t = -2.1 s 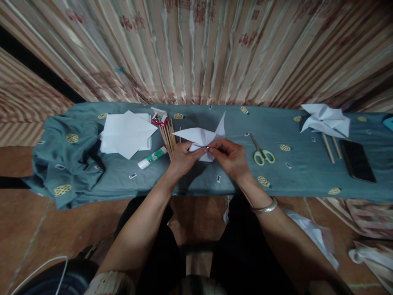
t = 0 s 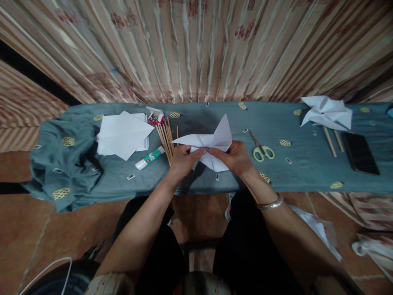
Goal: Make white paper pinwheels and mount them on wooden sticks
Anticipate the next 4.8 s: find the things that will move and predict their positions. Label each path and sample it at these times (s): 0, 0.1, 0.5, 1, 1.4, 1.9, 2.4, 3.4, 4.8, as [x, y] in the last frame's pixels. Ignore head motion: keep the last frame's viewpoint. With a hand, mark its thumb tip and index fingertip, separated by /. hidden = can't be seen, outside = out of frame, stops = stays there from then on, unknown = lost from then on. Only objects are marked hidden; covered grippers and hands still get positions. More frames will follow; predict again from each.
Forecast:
white paper pinwheel: [208, 147] [207, 147] [207, 147] [207, 147] [206, 147] [207, 147] [208, 148] [230, 138] [224, 185]
wooden stick: [177, 135] [177, 135] [177, 135] [177, 135] [177, 135] [177, 135] [177, 135] [177, 135] [215, 158]
left hand: [209, 150]/[205, 151] [209, 150]/[205, 148] [208, 150]/[205, 149] [208, 150]/[204, 149] [207, 150]/[203, 149] [206, 151]/[204, 149] [209, 153]/[205, 151] [195, 148]/[194, 136] [221, 154]/[217, 151]
right hand: [208, 150]/[207, 148] [208, 150]/[207, 149] [208, 150]/[207, 148] [207, 150]/[207, 149] [206, 149]/[206, 148] [207, 151]/[207, 150] [208, 153]/[208, 150] [227, 141]/[231, 135] [230, 190]/[222, 188]

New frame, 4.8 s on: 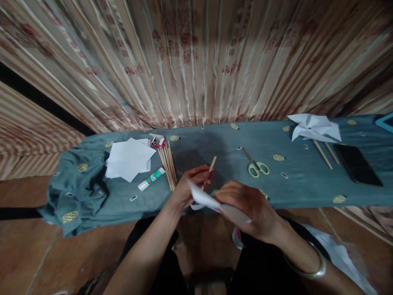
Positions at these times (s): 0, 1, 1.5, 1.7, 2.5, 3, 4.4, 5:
white paper pinwheel: [215, 204] [205, 195] [203, 195] [198, 199] [193, 206] [200, 198] [204, 196] [210, 181]
wooden stick: [206, 179] [207, 182] [208, 180] [198, 192] [190, 195] [199, 184] [205, 185] hidden
left hand: [212, 174]/[211, 171] [208, 188]/[201, 189] [208, 186]/[205, 185] [205, 178]/[207, 178] [202, 176]/[205, 179] [206, 182]/[206, 184] [207, 189]/[205, 192] [213, 186]/[209, 187]
right hand: [220, 208]/[213, 207] [219, 195]/[211, 189] [215, 195]/[209, 190] [209, 199]/[202, 197] [207, 202]/[200, 202] [214, 198]/[204, 194] [217, 197]/[208, 193] [212, 183]/[214, 185]

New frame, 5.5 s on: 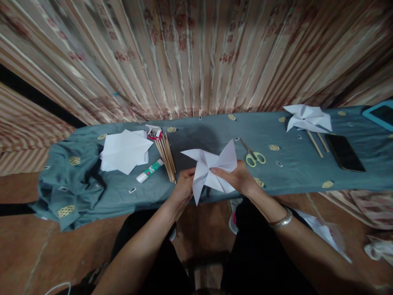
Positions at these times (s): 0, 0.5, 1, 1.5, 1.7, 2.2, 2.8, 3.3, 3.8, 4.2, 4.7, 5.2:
wooden stick: hidden hidden hidden hidden [188, 207] [191, 205] [193, 204] [193, 201] stops
left hand: [213, 175]/[211, 174] [213, 176]/[211, 177] [213, 175]/[211, 174] [213, 174]/[212, 174] [212, 174]/[213, 174] [213, 177]/[208, 180] [213, 175]/[212, 175] [211, 175]/[208, 179] [210, 177]/[208, 178] [212, 177]/[207, 181] [213, 177]/[207, 179] [212, 174]/[209, 178]

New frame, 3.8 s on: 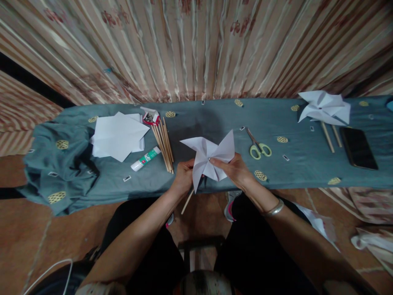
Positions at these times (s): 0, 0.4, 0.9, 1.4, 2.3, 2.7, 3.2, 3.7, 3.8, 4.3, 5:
white paper pinwheel: [209, 158] [209, 158] [208, 157] [208, 157] [208, 157] [208, 157] [207, 157] [206, 157] [207, 155] [217, 142] [216, 134]
wooden stick: [191, 194] [192, 194] [192, 193] [192, 192] [193, 192] [193, 191] [195, 187] [196, 186] [197, 184] [200, 174] [201, 166]
right hand: [208, 161]/[209, 157] [209, 159]/[210, 156] [209, 158]/[210, 156] [209, 159]/[210, 157] [208, 160]/[210, 155] [207, 160]/[209, 156] [208, 158]/[207, 157] [207, 157]/[208, 155] [208, 156]/[209, 153] [218, 145]/[217, 144] [245, 140]/[236, 121]

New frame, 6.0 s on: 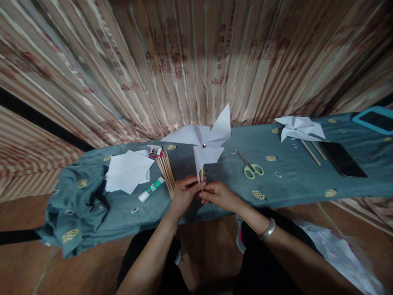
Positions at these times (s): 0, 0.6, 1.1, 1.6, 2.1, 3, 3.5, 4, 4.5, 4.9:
white paper pinwheel: [204, 145] [207, 151] [205, 152] [206, 151] [204, 151] [211, 156] [211, 152] [219, 157] [216, 152] [214, 149]
wooden stick: [203, 177] [204, 179] [201, 180] [200, 180] [199, 177] [201, 184] [202, 183] [205, 186] [209, 177] [208, 178]
left hand: [206, 182]/[205, 178] [208, 187]/[207, 182] [204, 183]/[204, 181] [203, 183]/[203, 181] [202, 184]/[202, 179] [203, 186]/[204, 186] [205, 185]/[205, 184] [209, 189]/[209, 189] [211, 186]/[210, 181] [211, 183]/[210, 182]
right hand: [196, 194]/[199, 200] [226, 168]/[221, 150] [219, 184]/[204, 181] [238, 161]/[235, 138] [228, 167]/[221, 152] [242, 161]/[240, 136] [234, 166]/[230, 147] [245, 154]/[243, 150] [235, 163]/[228, 161] [222, 180]/[210, 170]

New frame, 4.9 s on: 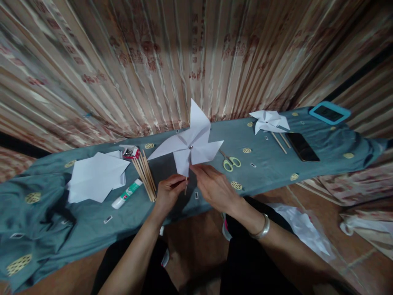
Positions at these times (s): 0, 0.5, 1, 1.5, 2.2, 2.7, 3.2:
white paper pinwheel: [191, 147] [190, 148] [197, 154] [193, 151] [188, 146] [186, 145] [181, 143]
right hand: [200, 177]/[187, 168] [218, 165]/[208, 149] [224, 159]/[213, 140] [209, 173]/[193, 167] [224, 158]/[216, 143] [213, 168]/[202, 158] [195, 194]/[195, 197]

